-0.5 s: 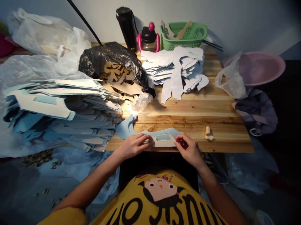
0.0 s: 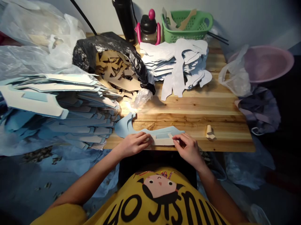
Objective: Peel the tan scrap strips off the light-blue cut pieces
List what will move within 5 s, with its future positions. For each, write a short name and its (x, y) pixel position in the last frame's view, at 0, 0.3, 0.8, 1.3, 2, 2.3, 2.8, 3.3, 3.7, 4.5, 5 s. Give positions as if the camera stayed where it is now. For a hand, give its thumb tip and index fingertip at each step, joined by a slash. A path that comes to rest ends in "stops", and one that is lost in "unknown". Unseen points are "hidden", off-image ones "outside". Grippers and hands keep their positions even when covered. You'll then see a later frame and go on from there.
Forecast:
white notched adhesive strip: (160, 141) (161, 141) (160, 141) (161, 139) (153, 139) (150, 138) (152, 139) (151, 139) (152, 138) (149, 137) (149, 136)
left hand: (147, 144)/(148, 143) (148, 144)/(150, 143) (150, 146)/(152, 145) (162, 150)/(169, 144) (146, 143)/(141, 130) (131, 139)/(129, 132) (115, 155)/(116, 156) (138, 137)/(136, 143) (140, 150)/(136, 155) (136, 137)/(137, 139) (136, 137)/(136, 139)
right hand: (175, 140)/(173, 141) (175, 140)/(173, 140) (176, 139)/(173, 140) (186, 140)/(183, 135) (157, 139)/(153, 137) (156, 141)/(152, 138) (156, 140)/(152, 139) (156, 141)/(151, 140) (150, 142)/(149, 137) stops

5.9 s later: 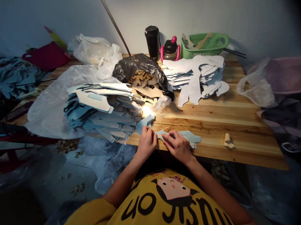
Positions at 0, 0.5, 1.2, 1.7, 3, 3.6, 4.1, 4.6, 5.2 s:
light-blue curved cut piece: (164, 134) (164, 135) (90, 89) (95, 91) stops
white notched adhesive strip: (166, 138) (171, 142) (99, 91) (103, 95) stops
white notched adhesive strip: hidden hidden hidden hidden (169, 146) (161, 159) (163, 154) (158, 148) (132, 140)
tan backing paper strip: hidden hidden hidden hidden (171, 142) (162, 161) (163, 152) (164, 150) (159, 146)
left hand: (155, 134)/(155, 135) (157, 139)/(158, 134) (65, 91)/(66, 86) (150, 135)/(155, 133) (169, 152)/(167, 146) (167, 153)/(166, 155) (143, 137)/(145, 141) (153, 145)/(154, 149) (115, 142)/(117, 146)
right hand: (166, 141)/(162, 135) (180, 137)/(176, 132) (175, 129)/(172, 128) (150, 95)/(149, 95) (176, 153)/(179, 159) (167, 150)/(170, 158) (167, 149)/(173, 158) (167, 147)/(171, 156) (175, 155)/(185, 165)

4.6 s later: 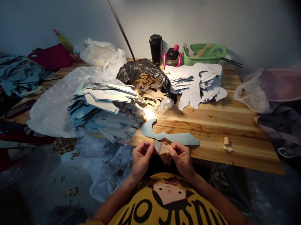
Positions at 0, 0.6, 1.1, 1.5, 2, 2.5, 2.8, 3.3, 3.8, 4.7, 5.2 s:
white notched adhesive strip: (160, 149) (134, 139) (176, 151) (183, 142) (182, 140) (182, 140) (182, 141) (179, 139) (169, 136) (175, 136) (180, 137)
tan backing paper strip: (165, 151) (160, 147) (171, 144) (166, 137) (168, 141) (169, 141) (170, 142) (169, 131) (171, 140) (173, 140) hidden
left hand: (155, 146)/(155, 150) (119, 140)/(120, 144) (171, 153)/(168, 141) (173, 137)/(172, 137) (172, 136)/(172, 137) (172, 136)/(172, 138) (171, 137)/(171, 138) (170, 134)/(169, 127) (167, 136)/(162, 132) (170, 134)/(168, 138) (179, 139)/(180, 138)
right hand: (168, 148)/(172, 157) (176, 156)/(186, 166) (191, 154)/(194, 152) (199, 143)/(199, 143) (195, 140)/(193, 140) (194, 139)/(192, 139) (194, 139)/(194, 137) (190, 140)/(185, 139) (176, 136)/(175, 135) (181, 137)/(182, 139) (182, 139)/(181, 139)

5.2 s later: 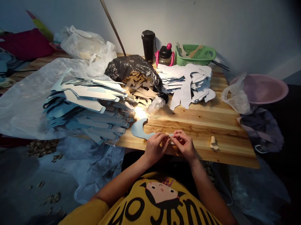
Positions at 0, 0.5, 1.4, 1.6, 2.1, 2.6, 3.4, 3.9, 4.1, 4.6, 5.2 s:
light-blue curved cut piece: (157, 135) (157, 135) (157, 135) (157, 135) (157, 135) (157, 135) (157, 135) (157, 136) (127, 122) (81, 83) (81, 83)
white notched adhesive strip: (170, 137) (169, 137) (168, 138) (167, 139) (164, 140) (161, 139) (162, 139) (162, 139) (142, 126) (89, 86) (89, 86)
tan backing paper strip: hidden hidden (161, 145) (163, 162) hidden hidden hidden hidden hidden hidden hidden
left hand: (168, 140)/(169, 139) (166, 139)/(167, 142) (151, 142)/(150, 141) (152, 161)/(153, 162) (152, 152)/(148, 155) (152, 134)/(150, 139) (152, 139)/(151, 134) (158, 143)/(153, 141) (102, 122)/(98, 123) (117, 119)/(121, 115) (151, 141)/(155, 137)
right hand: (172, 139)/(171, 140) (170, 140)/(169, 140) (180, 137)/(179, 140) (182, 134)/(177, 136) (169, 141)/(165, 140) (168, 142)/(162, 140) (167, 143)/(166, 136) (172, 142)/(172, 141) (184, 137)/(186, 128) (149, 119)/(147, 120) (148, 98)/(148, 95)

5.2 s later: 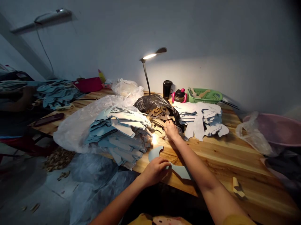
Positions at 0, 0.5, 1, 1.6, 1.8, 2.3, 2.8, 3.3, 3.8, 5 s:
white notched adhesive strip: hidden hidden hidden (158, 124) (158, 124) (161, 121) (180, 150) (196, 173) (194, 172) (178, 156)
left hand: (168, 170)/(172, 166) (167, 148)/(168, 145) (170, 151)/(171, 149) (171, 152)/(172, 150) (171, 153)/(172, 151) (165, 140)/(161, 133) (180, 158)/(189, 157) (200, 177)/(203, 176) (197, 169)/(196, 171) (170, 151)/(170, 152)
right hand: (165, 127)/(166, 124) (163, 130)/(164, 127) (163, 126)/(164, 123) (163, 127)/(163, 125) (163, 127)/(163, 126) (168, 130)/(168, 125) (194, 159)/(191, 163) (201, 171)/(202, 178) (201, 167)/(199, 176) (191, 165)/(190, 157)

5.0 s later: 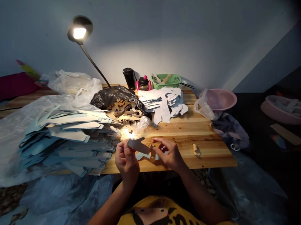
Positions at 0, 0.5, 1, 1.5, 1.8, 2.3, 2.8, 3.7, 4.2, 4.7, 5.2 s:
white notched adhesive strip: (139, 146) (142, 140) (138, 139) (136, 139) (126, 136) (134, 137) (128, 139) (157, 158) (165, 161) (161, 155) (160, 155)
left hand: (127, 144)/(130, 145) (148, 148)/(141, 144) (146, 149)/(135, 146) (144, 148)/(133, 145) (137, 143)/(117, 139) (143, 142)/(134, 142) (134, 142)/(127, 143) (150, 162)/(161, 155) (150, 159)/(150, 154) (149, 152)/(148, 153) (148, 153)/(147, 154)
right hand: (154, 149)/(152, 143) (151, 147)/(154, 146) (154, 147)/(151, 146) (158, 144)/(155, 145) (162, 143)/(159, 144) (160, 146)/(160, 145) (159, 143)/(161, 147) (167, 158)/(172, 158) (181, 156)/(183, 154) (172, 152)/(172, 153) (171, 152)/(170, 152)

